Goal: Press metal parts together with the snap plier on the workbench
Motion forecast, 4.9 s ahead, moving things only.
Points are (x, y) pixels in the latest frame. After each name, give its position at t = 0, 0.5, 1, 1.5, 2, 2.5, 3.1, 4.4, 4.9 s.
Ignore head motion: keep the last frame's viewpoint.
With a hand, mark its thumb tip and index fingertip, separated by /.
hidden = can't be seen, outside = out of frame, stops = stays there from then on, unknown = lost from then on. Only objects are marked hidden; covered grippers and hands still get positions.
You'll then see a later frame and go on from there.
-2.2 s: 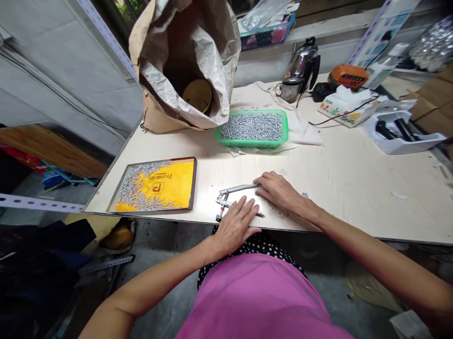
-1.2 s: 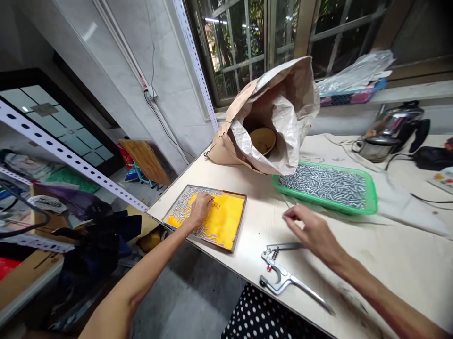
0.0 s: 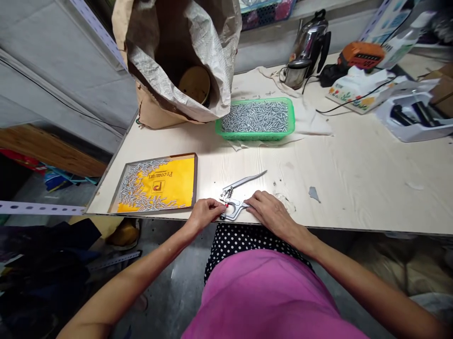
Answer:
silver snap plier: (237, 198) (239, 199) (237, 200) (243, 200) (256, 200) (254, 198) (226, 201) (227, 203) (230, 201)
left hand: (226, 207)/(224, 211) (228, 211)/(220, 218) (227, 210)/(219, 219) (240, 211)/(243, 194) (256, 208)/(257, 195) (255, 208)/(253, 192) (266, 239)/(264, 215) (163, 172)/(167, 172) (164, 176)/(165, 178)
right hand: (248, 208)/(246, 206) (248, 212)/(245, 192) (247, 208)/(242, 182) (248, 207)/(242, 185) (258, 208)/(258, 196) (256, 205)/(256, 192) (236, 189)/(233, 188) (239, 169)/(235, 168) (250, 199)/(244, 201)

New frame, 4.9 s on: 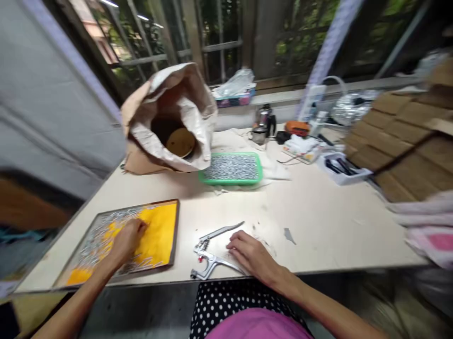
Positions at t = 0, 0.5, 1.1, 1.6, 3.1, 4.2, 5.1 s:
silver snap plier: (214, 250) (218, 248) (217, 246) (215, 247) (216, 248) (228, 239) (210, 244)
left hand: (146, 223)/(146, 225) (142, 226)/(141, 228) (201, 253)/(199, 256) (202, 261)/(197, 268) (213, 261)/(211, 250) (230, 249)/(228, 233) (207, 292)/(210, 283)
right hand: (234, 247)/(228, 249) (240, 253)/(235, 253) (230, 264)/(227, 260) (231, 264)/(228, 262) (229, 256)/(219, 233) (232, 247)/(232, 231) (195, 266)/(198, 265)

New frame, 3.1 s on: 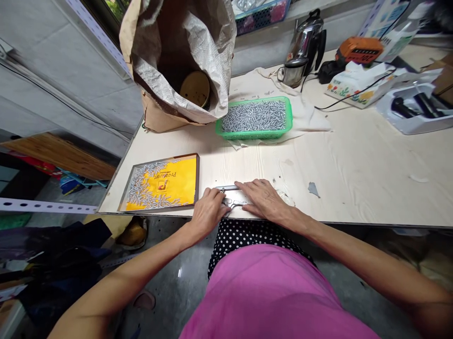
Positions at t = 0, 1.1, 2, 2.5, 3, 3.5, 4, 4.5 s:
silver snap plier: (232, 197) (243, 190) (226, 193) (223, 196) (226, 193) (237, 191) stops
small metal pin: hidden hidden hidden hidden (200, 194) (228, 204) stops
left hand: (229, 206)/(228, 198) (245, 198)/(243, 185) (224, 226)/(227, 221) (164, 184)/(166, 189) (197, 192)/(198, 195) (232, 203)/(226, 211) (231, 207)/(226, 213) (234, 209)/(226, 214)
right hand: (244, 204)/(234, 184) (248, 197)/(248, 183) (213, 209)/(216, 209) (223, 144)/(223, 148) (237, 204)/(238, 200) (255, 195)/(255, 199) (256, 194)/(255, 199) (252, 205)/(241, 177)

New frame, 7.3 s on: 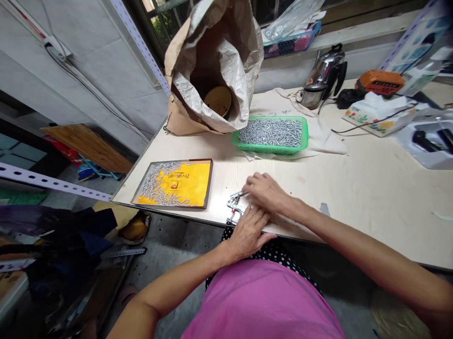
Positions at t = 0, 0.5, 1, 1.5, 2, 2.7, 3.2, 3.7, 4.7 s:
silver snap plier: (238, 203) (241, 208) (242, 207) (245, 203) (245, 202) (246, 201) (245, 203) (245, 203) (260, 203)
left hand: (278, 239)/(277, 220) (175, 186)/(178, 185) (180, 176)/(183, 178) (234, 209)/(232, 213) (237, 212)/(229, 219) (235, 215)/(233, 219) (236, 215)/(234, 218) (236, 215)/(234, 218) (261, 208)/(262, 199)
right hand: (248, 196)/(247, 195) (223, 205)/(224, 208) (255, 148)/(254, 144) (258, 214)/(260, 215) (259, 212)/(259, 214) (258, 213)/(256, 195) (257, 214)/(251, 186) (256, 211)/(255, 188) (264, 208)/(264, 201)

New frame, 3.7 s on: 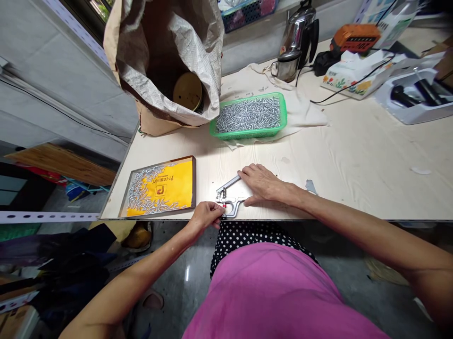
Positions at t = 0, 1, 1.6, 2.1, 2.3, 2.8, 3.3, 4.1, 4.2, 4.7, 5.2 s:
silver snap plier: (231, 196) (247, 193) (245, 189) (228, 193) (229, 197) (226, 200) (226, 200) (231, 194) stops
small metal pin: (224, 209) hidden hidden hidden hidden hidden (233, 133) hidden hidden hidden hidden
left hand: (225, 209)/(224, 213) (247, 198)/(248, 188) (247, 198)/(247, 188) (259, 220)/(260, 202) (257, 234)/(258, 222) (157, 178)/(161, 177) (159, 176)/(164, 177) (221, 205)/(221, 209) (221, 206)/(221, 210) (221, 209)/(221, 213) (221, 210)/(220, 214)
right hand: (244, 202)/(240, 178) (251, 197)/(250, 191) (249, 196)/(248, 183) (242, 173)/(242, 175) (223, 205)/(225, 205) (209, 190)/(210, 193) (235, 141)/(234, 136) (245, 202)/(246, 205) (245, 202)/(246, 205) (245, 202)/(246, 205) (241, 174)/(242, 176)

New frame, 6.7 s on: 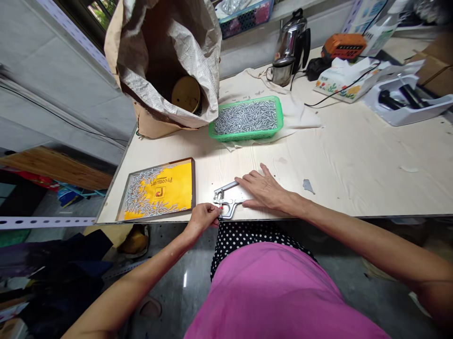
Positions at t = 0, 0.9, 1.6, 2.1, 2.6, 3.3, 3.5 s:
silver snap plier: (230, 197) (246, 192) (230, 192) (223, 201) (225, 202) (224, 199) (227, 198)
small metal pin: hidden hidden hidden hidden hidden (182, 196) (210, 207)
left hand: (220, 210)/(220, 215) (248, 197)/(245, 189) (252, 210)/(252, 193) (263, 231)/(261, 213) (159, 201)/(163, 201) (182, 199)/(184, 200) (211, 205)/(210, 210)
right hand: (243, 202)/(236, 181) (251, 196)/(251, 188) (249, 187)/(246, 177) (228, 194)/(229, 196) (211, 208)/(214, 212) (233, 168)/(230, 164) (242, 206)/(240, 201)

